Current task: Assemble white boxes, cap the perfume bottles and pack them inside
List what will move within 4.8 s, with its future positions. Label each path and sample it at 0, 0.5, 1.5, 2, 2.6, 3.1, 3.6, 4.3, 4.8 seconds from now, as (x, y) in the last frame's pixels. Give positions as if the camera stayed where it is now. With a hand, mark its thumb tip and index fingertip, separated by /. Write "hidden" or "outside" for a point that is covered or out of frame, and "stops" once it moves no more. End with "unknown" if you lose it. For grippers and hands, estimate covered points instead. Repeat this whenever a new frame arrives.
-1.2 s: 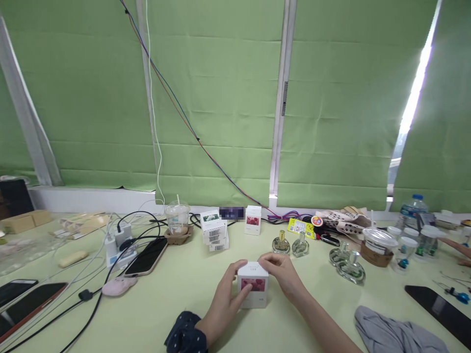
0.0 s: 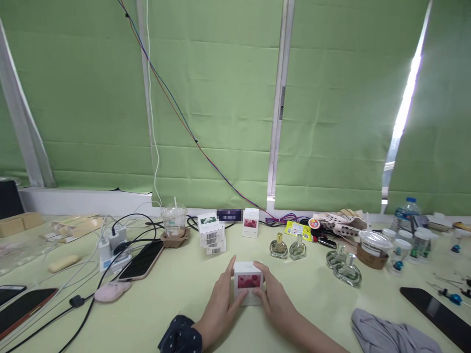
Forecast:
white box with red flower picture: (249, 283) (247, 239) (249, 228) stops
white box with dark green flower picture: (208, 221) (208, 221) (207, 229) (220, 249) (213, 252) (213, 262) (224, 269) (234, 272) (247, 292)
round perfume bottle with silver top: (347, 273) (347, 273) (347, 273) (347, 273) (347, 273) (347, 273) (339, 272) (326, 272) (244, 260)
left hand: (242, 288)/(234, 259) (213, 255)/(207, 238) (208, 245)/(202, 245) (216, 254)/(202, 243) (213, 258)/(200, 250) (211, 254)/(202, 245) (223, 266)/(217, 243) (227, 280)/(237, 275) (241, 288)/(248, 290)
right hand: (258, 290)/(252, 264) (255, 243)/(252, 228) (258, 270)/(251, 253) (277, 263)/(268, 259) (304, 258)/(307, 236) (320, 241)/(321, 223) unknown

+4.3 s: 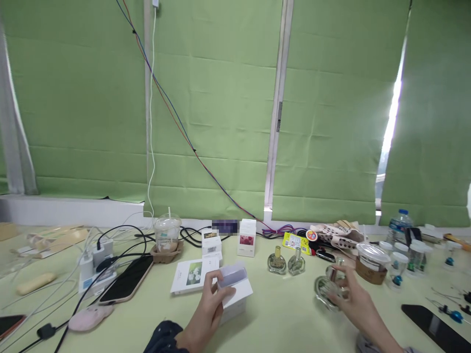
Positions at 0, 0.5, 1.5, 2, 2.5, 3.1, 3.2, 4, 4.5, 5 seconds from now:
white box with dark green flower picture: (233, 292) (247, 317) (248, 311) stops
round perfume bottle with silver top: (329, 290) (244, 278) (248, 296) (248, 295) (248, 296) hidden hidden hidden hidden hidden
left hand: (225, 301)/(235, 295) (240, 311)/(247, 313) (254, 315)/(253, 298) (251, 315)/(239, 287) (243, 308)/(237, 285) (241, 304)/(230, 286) (241, 304)/(233, 286) (244, 304)/(244, 286) (244, 306)/(239, 288) (242, 306)/(234, 281)
right hand: (330, 290)/(332, 269) (251, 286)/(256, 258) (257, 301)/(249, 289) (257, 300)/(250, 289) (261, 291)/(255, 294) (259, 287)/(257, 298) (259, 288)/(257, 298) (258, 276)/(254, 282) (256, 281)/(255, 288) (256, 281)/(256, 289)

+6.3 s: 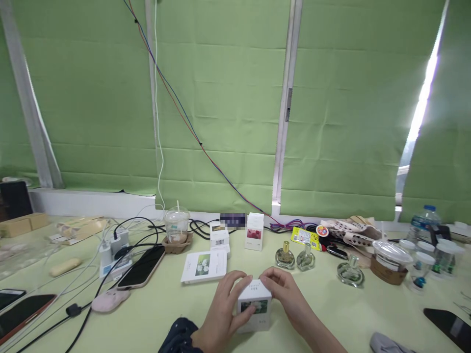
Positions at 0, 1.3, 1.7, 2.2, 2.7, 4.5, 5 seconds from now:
white box with dark green flower picture: (254, 306) (251, 302) (247, 286) (251, 245) (253, 241) stops
white box with light green flower picture: (205, 266) (205, 266) (205, 266) (205, 267) (206, 269) (245, 289) (255, 292)
left hand: (251, 305)/(252, 281) (250, 298)/(250, 275) (230, 276)/(230, 257) (198, 260)/(180, 258) (196, 262)/(188, 260) (237, 275)/(238, 267) (241, 296)/(255, 286)
right hand: (260, 278)/(261, 285) (252, 315)/(250, 287) (259, 286)/(246, 263) (262, 251)/(252, 235) (264, 249)/(253, 231) (374, 264)/(367, 250) (310, 262)/(303, 242)

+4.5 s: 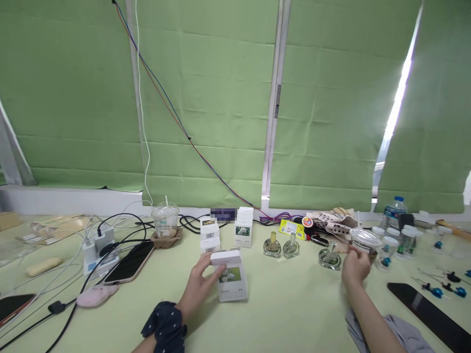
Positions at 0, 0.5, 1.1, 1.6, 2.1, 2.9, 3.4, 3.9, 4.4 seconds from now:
small clear perfume bottle with silver top: (291, 248) (290, 248) (270, 229) (240, 256) (236, 265) (238, 268) hidden hidden hidden
left hand: (224, 265)/(226, 258) (228, 283)/(241, 273) (227, 281)/(240, 272) (230, 282)/(238, 270) (240, 284)/(239, 275) (241, 284)/(239, 270) (237, 282)/(226, 259) (234, 281)/(236, 267) (236, 281)/(236, 264)
right hand: (348, 248)/(343, 237) (294, 251)/(288, 232) (272, 231)/(281, 214) (247, 259)/(245, 239) (242, 272)/(235, 252) (245, 268)/(248, 249) (254, 262)/(246, 268) (254, 258)/(252, 254) (252, 260)/(249, 254)

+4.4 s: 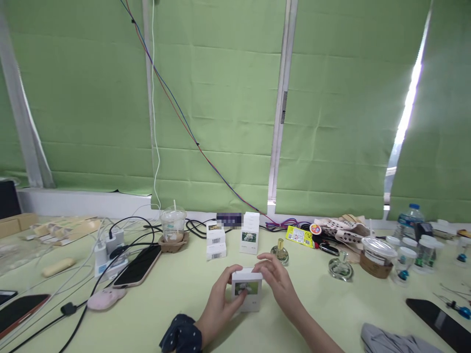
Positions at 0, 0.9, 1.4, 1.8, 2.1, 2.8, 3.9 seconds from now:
white box with light green flower picture: (247, 290) (248, 289) (248, 291) (248, 287) (246, 288) (247, 288) (245, 242)
left hand: (244, 288)/(244, 271) (244, 289)/(238, 261) (244, 294)/(242, 272) (241, 293)/(244, 276) (241, 290)/(240, 273) (243, 289)/(245, 265) (211, 233)/(207, 238)
right hand: (261, 267)/(257, 261) (255, 264)/(251, 269) (253, 268)/(252, 273) (253, 268)/(250, 275) (253, 264)/(252, 273) (247, 298)/(248, 272) (249, 252)/(249, 234)

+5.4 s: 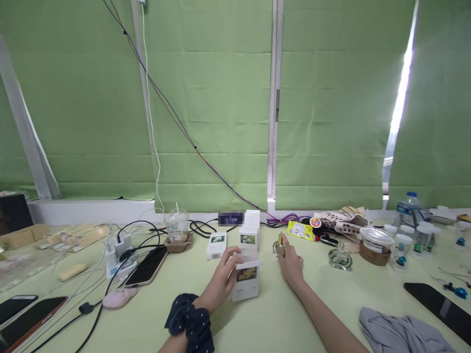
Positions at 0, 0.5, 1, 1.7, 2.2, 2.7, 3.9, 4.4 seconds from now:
round perfume bottle with gold top: (280, 248) (277, 237) (255, 249) (249, 265) (250, 265) (251, 264) hidden hidden
left hand: (237, 266)/(245, 267) (236, 272)/(244, 274) (242, 272)/(244, 277) (257, 283)/(255, 270) (257, 283)/(254, 272) (250, 275)/(240, 253) (248, 272)/(250, 262) (249, 274)/(250, 262)
right hand: (282, 254)/(281, 234) (278, 241)/(290, 223) (261, 255)/(263, 231) (257, 268)/(249, 253) (257, 266)/(247, 269) (261, 258)/(258, 252) (266, 254)/(259, 257) (259, 256)/(257, 261)

